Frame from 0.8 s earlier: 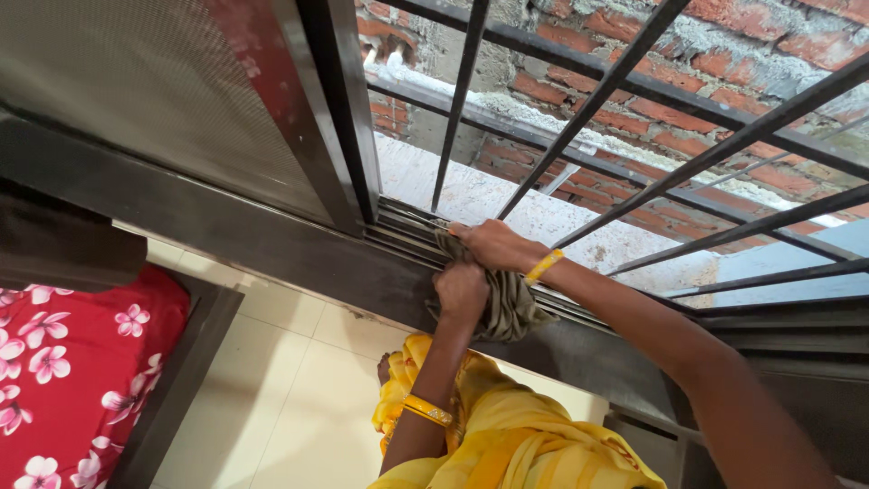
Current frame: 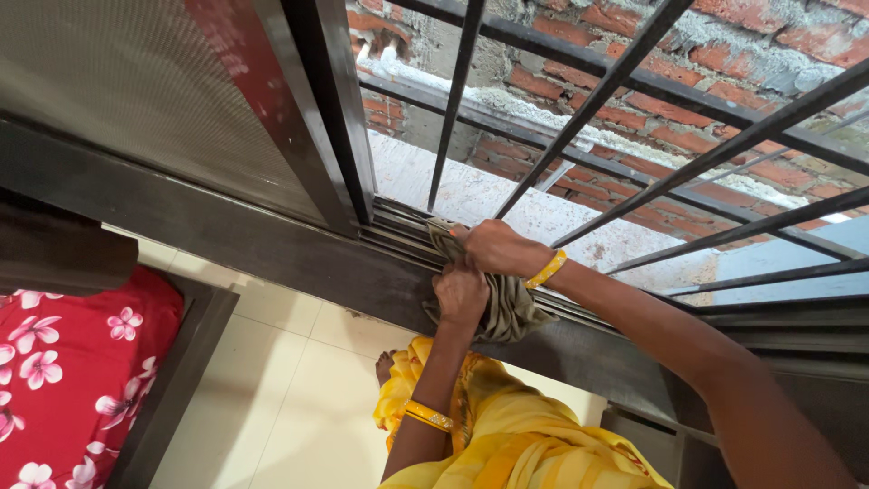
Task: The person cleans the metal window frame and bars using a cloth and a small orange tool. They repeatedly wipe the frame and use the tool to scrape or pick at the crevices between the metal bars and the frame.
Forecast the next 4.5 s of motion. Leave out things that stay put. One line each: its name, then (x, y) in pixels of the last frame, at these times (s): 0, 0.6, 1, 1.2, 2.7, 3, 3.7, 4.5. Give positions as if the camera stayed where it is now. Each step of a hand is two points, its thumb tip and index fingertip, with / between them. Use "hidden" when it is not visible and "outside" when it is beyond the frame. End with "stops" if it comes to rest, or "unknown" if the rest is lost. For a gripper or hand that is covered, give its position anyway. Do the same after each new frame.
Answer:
olive-grey cleaning cloth: (500, 296) (489, 296) (485, 291) (486, 290) (506, 298) (517, 299) (529, 292) (528, 292)
small orange-handled screwdriver: (455, 232) (511, 255) (515, 259) (529, 263) (485, 240) (493, 242) (536, 271) (558, 278)
left hand: (475, 269)/(470, 261) (435, 230)/(429, 234) (433, 228)/(428, 237) (432, 225)/(427, 239) (481, 268)/(482, 268) (515, 274)/(504, 275) (526, 293)/(515, 294) (529, 305)/(519, 303)
right hand: (473, 255)/(465, 238) (531, 270)/(513, 247) (542, 282)/(521, 249) (553, 282)/(532, 251) (503, 252)/(500, 254) (511, 257)/(506, 249) (561, 295)/(545, 266) (577, 298)/(573, 287)

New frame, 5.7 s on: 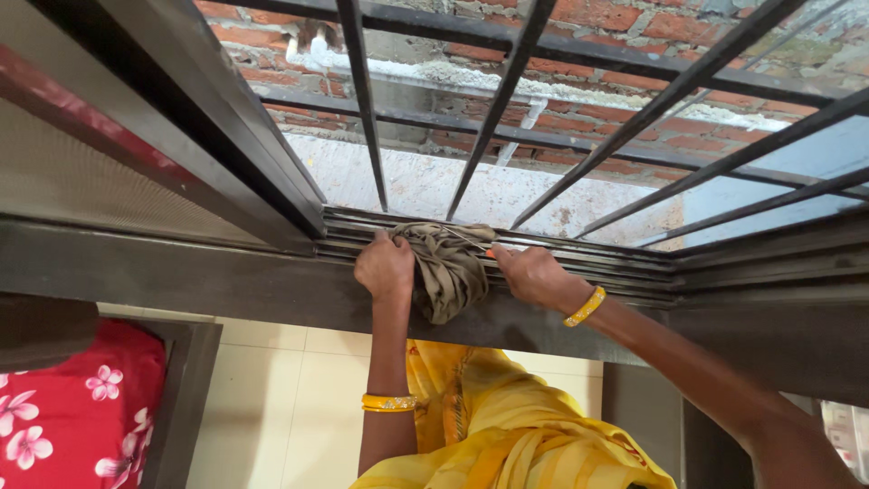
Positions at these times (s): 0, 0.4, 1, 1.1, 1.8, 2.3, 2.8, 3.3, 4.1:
olive-grey cleaning cloth: (447, 268) (450, 268) (450, 265) (452, 264) (482, 267) (507, 265) (543, 255) (468, 267) (518, 272)
small orange-handled screwdriver: (490, 253) (486, 251) (483, 243) (482, 244) (514, 250) (549, 257) (603, 264) (610, 285) (567, 274)
left hand: (397, 237)/(386, 243) (420, 241)/(397, 223) (411, 221)/(400, 217) (412, 223)/(403, 218) (461, 242)/(453, 236) (498, 248)/(495, 243) (535, 253)/(536, 231) (520, 240)/(525, 235) (510, 253)/(515, 236)
right hand: (505, 267)/(501, 251) (505, 267)/(494, 242) (508, 260)/(489, 231) (508, 262)/(488, 232) (529, 260)/(524, 249) (566, 272)/(563, 266) (609, 274)/(611, 270) (615, 301)/(613, 290) (568, 289)/(577, 287)

